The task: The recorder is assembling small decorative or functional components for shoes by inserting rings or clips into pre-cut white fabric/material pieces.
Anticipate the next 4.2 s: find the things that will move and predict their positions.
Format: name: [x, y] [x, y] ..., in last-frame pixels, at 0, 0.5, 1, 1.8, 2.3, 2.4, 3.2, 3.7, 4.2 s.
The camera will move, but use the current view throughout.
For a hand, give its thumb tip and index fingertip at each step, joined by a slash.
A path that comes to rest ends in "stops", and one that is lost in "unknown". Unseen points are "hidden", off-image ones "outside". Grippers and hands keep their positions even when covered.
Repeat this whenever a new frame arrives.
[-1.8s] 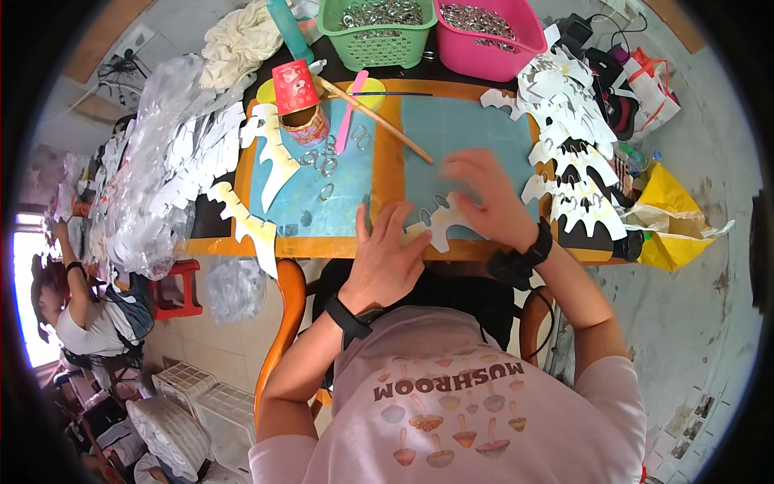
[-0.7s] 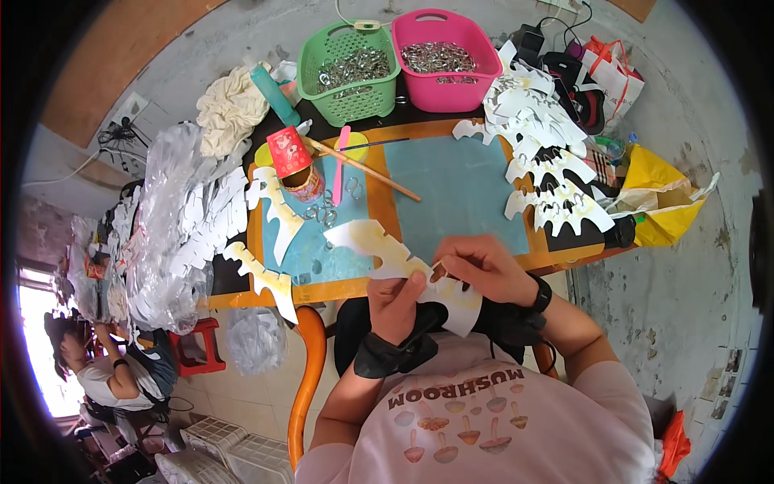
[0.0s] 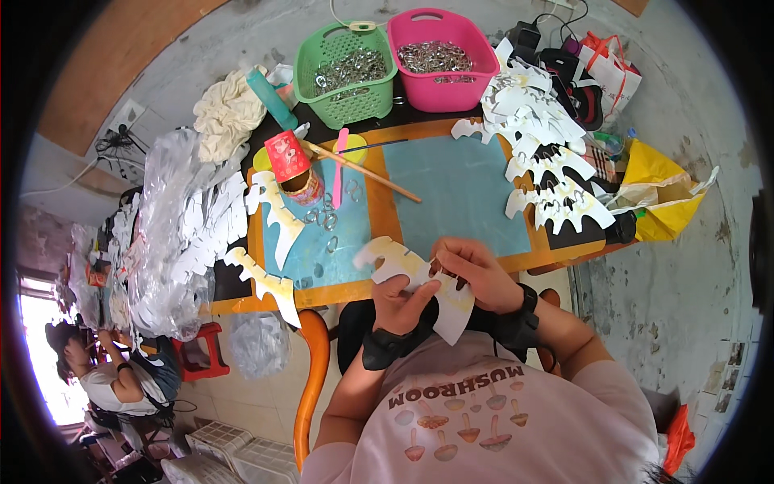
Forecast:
white notched shoe piece: [422, 271] [425, 265] [421, 271] [417, 263] [410, 264] [410, 264] [409, 272] [402, 273] [394, 272]
metal D-ring: [331, 243] [331, 243] [331, 243] [331, 243] [339, 246] [364, 250] [390, 263] stops
left hand: [436, 281]/[425, 289] [427, 275]/[415, 291] [397, 262]/[404, 266] [374, 282]/[356, 275] [346, 258]/[335, 250] [367, 261]/[355, 254] [388, 290]/[387, 291] [382, 282]/[380, 279] [376, 268]/[373, 278]
right hand: [439, 255]/[443, 274] [446, 253]/[445, 270] [440, 253]/[445, 263] [443, 257]/[435, 232] [429, 239]/[426, 232] [408, 245]/[408, 240] [400, 257]/[399, 254] [390, 258]/[391, 254] [387, 252]/[389, 250]

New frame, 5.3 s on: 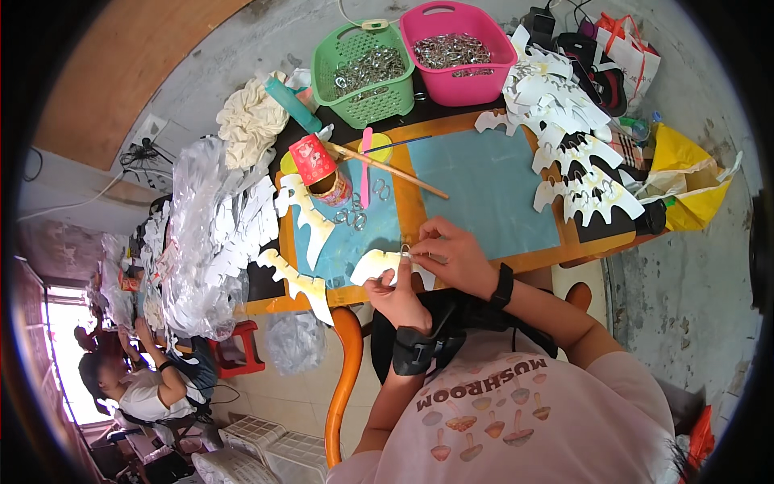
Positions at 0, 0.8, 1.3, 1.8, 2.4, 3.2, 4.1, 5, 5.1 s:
white notched shoe piece: [418, 269] [435, 262] [553, 223] [476, 257] [497, 248] stops
metal D-ring: [406, 250] [425, 250] hidden hidden [473, 250] stops
left hand: [402, 259]/[387, 274] [417, 287]/[391, 279] [440, 279]/[432, 274] [469, 260]/[466, 244] [466, 279]/[478, 256] [475, 281]/[479, 262] [470, 293]/[475, 260] [478, 294]/[479, 261] [479, 292]/[479, 258]
right hand: [417, 262]/[417, 253] [436, 251]/[438, 244] [563, 213]/[561, 207] [486, 253]/[483, 245] [502, 274]/[483, 262] [484, 257]/[490, 252] stops

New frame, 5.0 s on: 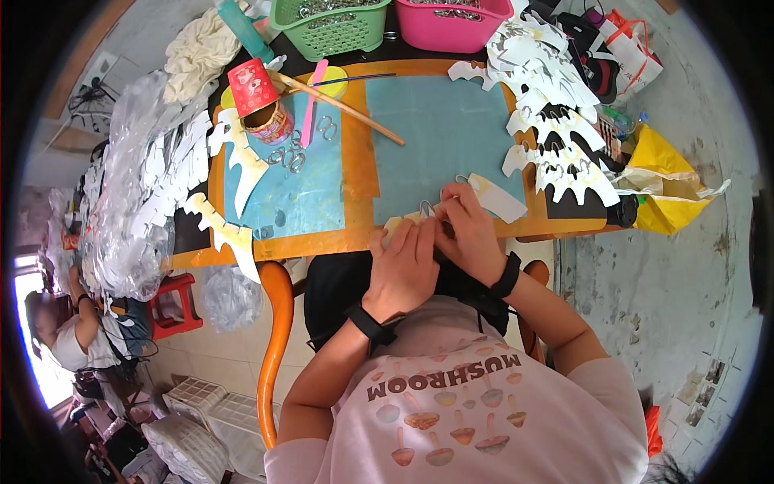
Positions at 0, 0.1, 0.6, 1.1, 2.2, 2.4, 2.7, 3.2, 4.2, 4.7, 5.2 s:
left hand: [426, 259]/[431, 221] [428, 257]/[432, 219] [428, 260]/[432, 225] [428, 257]/[433, 218] [433, 258]/[435, 217] [433, 256]/[436, 215] [409, 246]/[414, 219] [414, 218]/[420, 212] [396, 246]/[417, 217] [409, 234]/[416, 215] [415, 224]/[416, 216]
right hand: [436, 222]/[443, 214] [436, 224]/[442, 214] [437, 216]/[443, 210] [442, 215]/[448, 202] [452, 228]/[442, 201] [450, 229]/[443, 193] [453, 229]/[436, 195] [450, 226]/[437, 201] [449, 242]/[431, 226] [444, 228]/[436, 219] [437, 220]/[436, 213]

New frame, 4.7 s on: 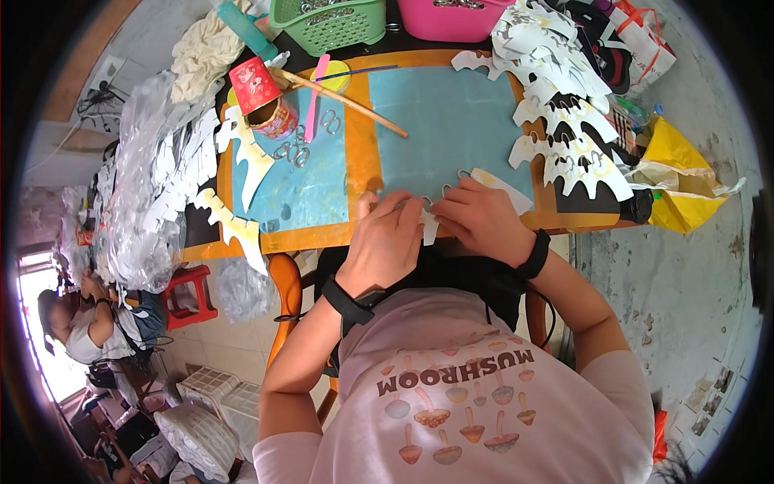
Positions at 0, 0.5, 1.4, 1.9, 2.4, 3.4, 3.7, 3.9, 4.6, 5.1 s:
white notched shoe piece: [450, 203] [448, 204] [450, 202] [450, 201] [448, 206] [408, 214] [419, 211] [420, 222] [412, 218] [407, 213]
left hand: [414, 227]/[421, 208] [420, 217]/[421, 209] [409, 242]/[421, 221] [411, 245]/[426, 220] [409, 248]/[426, 223] [407, 207]/[411, 201] [404, 210]/[410, 200] [410, 216]/[414, 208] [410, 222]/[407, 228] [410, 234]/[412, 208]
right hand: [450, 221]/[441, 212] [443, 213]/[441, 206] [459, 226]/[443, 217] [461, 227]/[443, 217] [432, 203]/[433, 196] [424, 222]/[423, 216] [429, 206]/[428, 205] [426, 212]/[425, 212] [429, 208]/[429, 229] [427, 199]/[423, 224]

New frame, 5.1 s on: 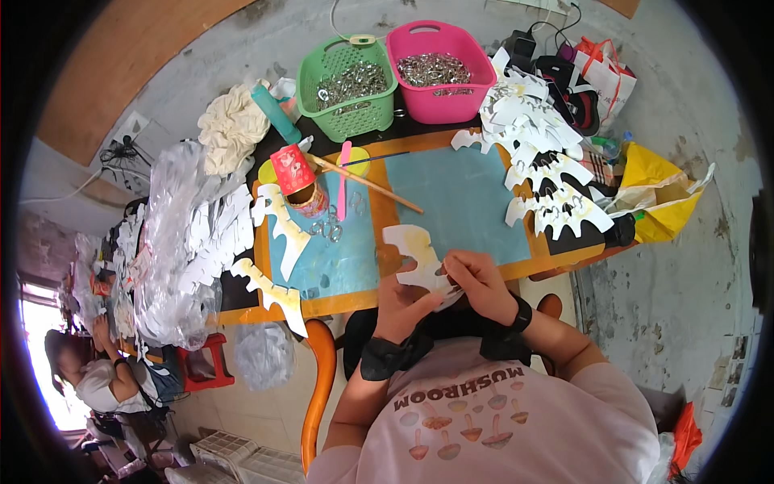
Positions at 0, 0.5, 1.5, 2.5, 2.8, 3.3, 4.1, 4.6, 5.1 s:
white notched shoe piece: [432, 273] [438, 275] [380, 248] [394, 279] [418, 268] stops
metal D-ring: [443, 271] [445, 265] [357, 249] [404, 270] hidden hidden hidden hidden hidden
metal D-ring: [359, 206] [359, 206] [358, 210] [422, 215] [448, 233] [413, 230] [407, 233] [397, 236] [405, 241]
left hand: [436, 290]/[435, 270] [438, 290]/[432, 276] [347, 275]/[348, 270] [369, 268]/[365, 251] [396, 238]/[385, 240] [385, 239]/[383, 245] [390, 245]/[384, 234] [389, 245]/[378, 235] [401, 247]/[388, 236]
right hand: [447, 261]/[445, 281] [446, 255]/[446, 276] [360, 209]/[363, 208] [420, 216]/[415, 202] [447, 230]/[443, 220] [417, 229]/[411, 222] [407, 233]/[403, 227] [409, 241]/[407, 232] [413, 246]/[415, 239]

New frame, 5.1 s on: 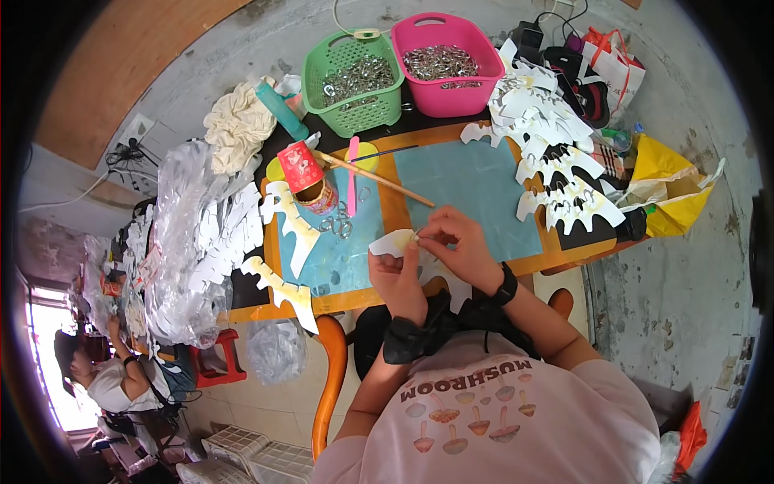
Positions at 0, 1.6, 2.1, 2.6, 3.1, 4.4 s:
white notched shoe piece: [432, 265] [463, 249] stops
metal D-ring: [415, 237] [441, 255] stops
left hand: [411, 243]/[398, 233] [434, 264]/[434, 241] [435, 285]/[443, 262] [433, 290]/[440, 265] [431, 285]/[439, 263] [442, 294]/[449, 266]
right hand: [423, 242]/[424, 235] [461, 276]/[451, 263] [467, 278]/[450, 265] [464, 264]/[444, 259] [465, 262]/[443, 256] [467, 272]/[450, 250]

